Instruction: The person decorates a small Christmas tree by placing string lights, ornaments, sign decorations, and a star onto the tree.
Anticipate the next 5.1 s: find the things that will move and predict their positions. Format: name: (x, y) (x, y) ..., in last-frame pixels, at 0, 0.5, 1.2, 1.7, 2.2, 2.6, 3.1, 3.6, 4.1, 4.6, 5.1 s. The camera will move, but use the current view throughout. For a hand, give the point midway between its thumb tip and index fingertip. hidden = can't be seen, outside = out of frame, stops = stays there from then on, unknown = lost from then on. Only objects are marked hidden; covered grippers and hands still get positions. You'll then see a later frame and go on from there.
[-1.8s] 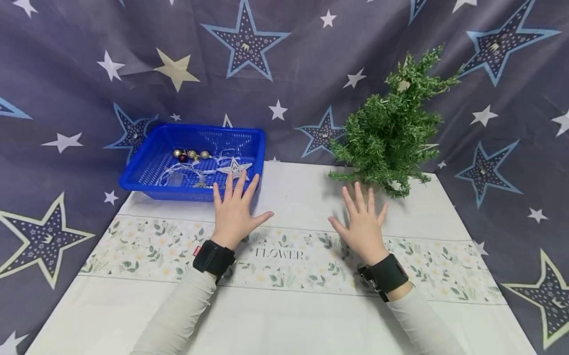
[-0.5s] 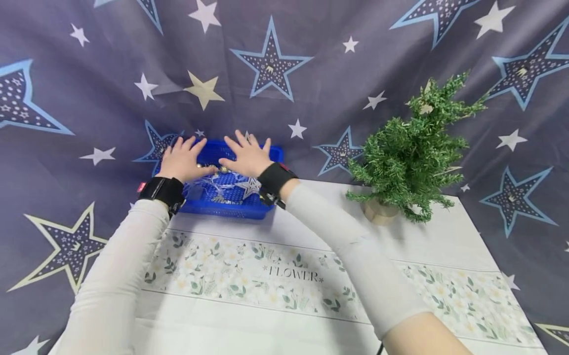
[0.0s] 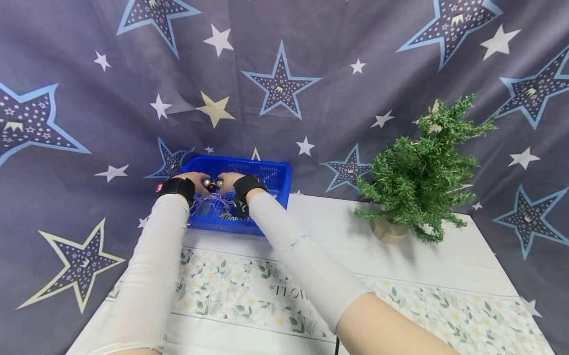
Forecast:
clear star string lights: (208, 202) (208, 202) (210, 198) (208, 198) (203, 193) (200, 182) (226, 148) (287, 171) (306, 225) (328, 254) (341, 265)
left hand: (201, 186) (199, 198) (195, 192) (194, 196) (191, 191) (191, 171) (219, 134) (277, 157) (297, 215) (313, 253) (328, 268)
right hand: (210, 185) (206, 199) (207, 200) (205, 203) (200, 190) (200, 171) (227, 136) (289, 159) (309, 214) (325, 251) (339, 264)

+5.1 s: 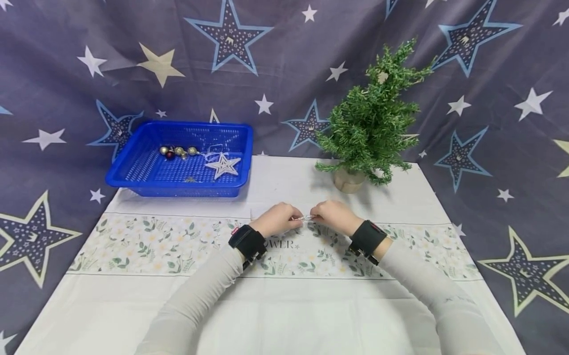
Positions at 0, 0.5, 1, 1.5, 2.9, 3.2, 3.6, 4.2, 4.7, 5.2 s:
clear star string lights: (303, 219) (298, 218) (294, 216) (294, 217) (296, 221) (299, 223) (297, 229) (296, 230) (280, 226) (279, 226)
left hand: (292, 224) (284, 200) (271, 204) (275, 207) (244, 211) (226, 211) (221, 220) (253, 222) stops
right hand: (302, 220) (301, 218) (301, 212) (294, 222) (320, 229) (340, 226) (336, 238) (308, 222) (282, 226) (280, 226)

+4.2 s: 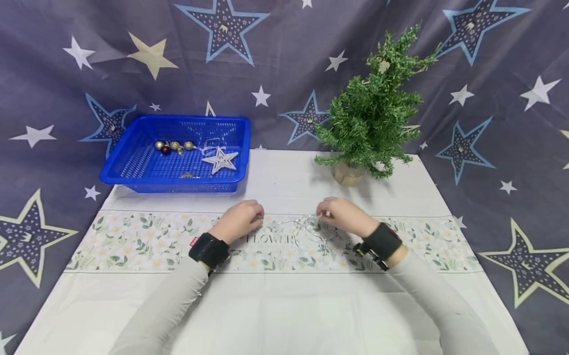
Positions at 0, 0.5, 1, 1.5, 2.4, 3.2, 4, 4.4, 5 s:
clear star string lights: (295, 226) (279, 222) (278, 221) (283, 221) (294, 218) (282, 227) (282, 238) (297, 227) (301, 225)
left hand: (252, 218) (252, 221) (252, 219) (248, 216) (248, 236) (246, 240) (249, 245) (238, 245) (214, 215)
right hand: (307, 218) (281, 221) (279, 221) (298, 222) (324, 190) (289, 234) (274, 222) (305, 182) (371, 195)

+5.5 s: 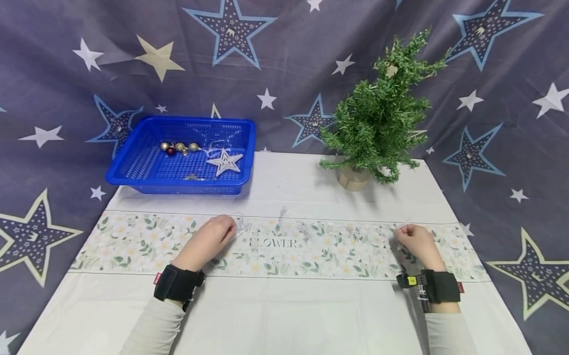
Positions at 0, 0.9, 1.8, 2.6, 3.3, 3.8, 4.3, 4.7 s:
clear star string lights: (304, 230) (278, 230) (302, 222) (321, 228) (314, 233) (324, 233) (331, 233) (332, 231)
left hand: (226, 229) (227, 229) (222, 232) (189, 217) (169, 216) (298, 224) (309, 226) (310, 222)
right hand: (385, 234) (275, 228) (312, 185) (423, 211) (395, 248) (336, 223) stops

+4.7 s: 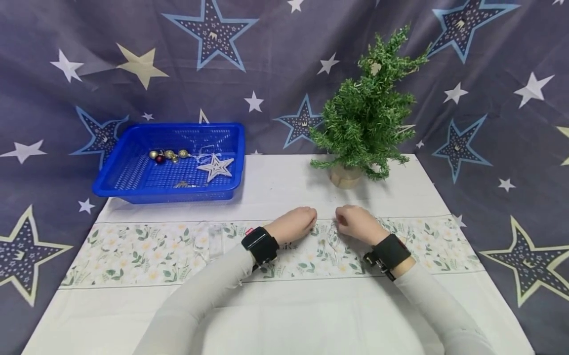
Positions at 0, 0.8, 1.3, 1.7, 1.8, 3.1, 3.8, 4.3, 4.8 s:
clear star string lights: (325, 231) (314, 237) (315, 235) (312, 241) (312, 240) (308, 249) stops
small green Christmas tree: (365, 118) (365, 118) (365, 118) (365, 118) (365, 118) hidden (341, 129) (324, 133) (325, 134)
left hand: (303, 222) (284, 224) (250, 216) (236, 223) (239, 224) (239, 237) (240, 237) (241, 236) (243, 233)
right hand: (328, 224) (328, 238) (350, 230) (372, 240) (372, 243) unknown

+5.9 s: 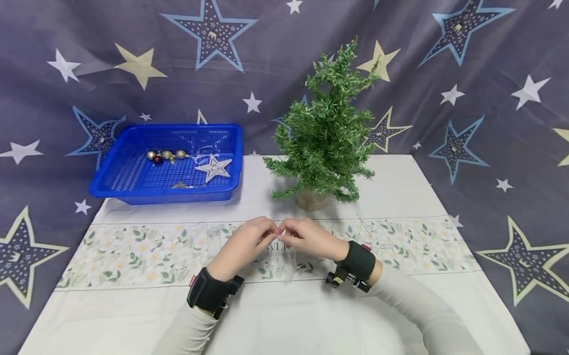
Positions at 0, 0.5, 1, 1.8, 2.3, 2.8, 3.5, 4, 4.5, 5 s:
clear star string lights: (292, 251) (322, 242) (345, 245) (358, 232) (375, 221) (388, 215) (402, 191) (400, 190) (398, 187) (397, 170)
left hand: (268, 235) (211, 213) (218, 233) (233, 201) (241, 160) (264, 155) (270, 139) (290, 139) (288, 149) (274, 136)
right hand: (269, 236) (338, 232) (380, 231) (432, 220) (456, 211) (493, 196) (437, 161) (425, 157) (424, 151) (419, 136)

